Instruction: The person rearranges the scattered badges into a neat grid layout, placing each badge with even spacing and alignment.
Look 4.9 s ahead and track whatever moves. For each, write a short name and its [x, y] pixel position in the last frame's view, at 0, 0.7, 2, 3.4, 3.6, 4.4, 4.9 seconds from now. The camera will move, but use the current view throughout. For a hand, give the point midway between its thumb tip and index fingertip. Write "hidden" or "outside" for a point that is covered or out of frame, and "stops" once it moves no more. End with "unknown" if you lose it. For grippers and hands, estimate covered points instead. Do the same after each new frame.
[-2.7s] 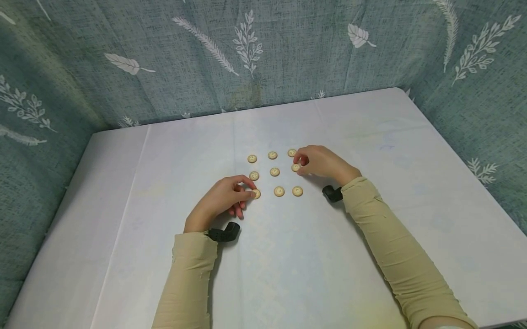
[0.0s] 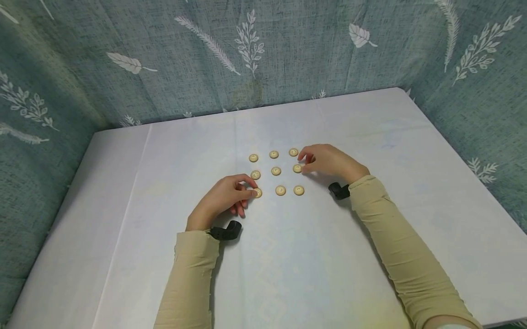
right hand: [294, 166] [298, 163] [292, 188] stops

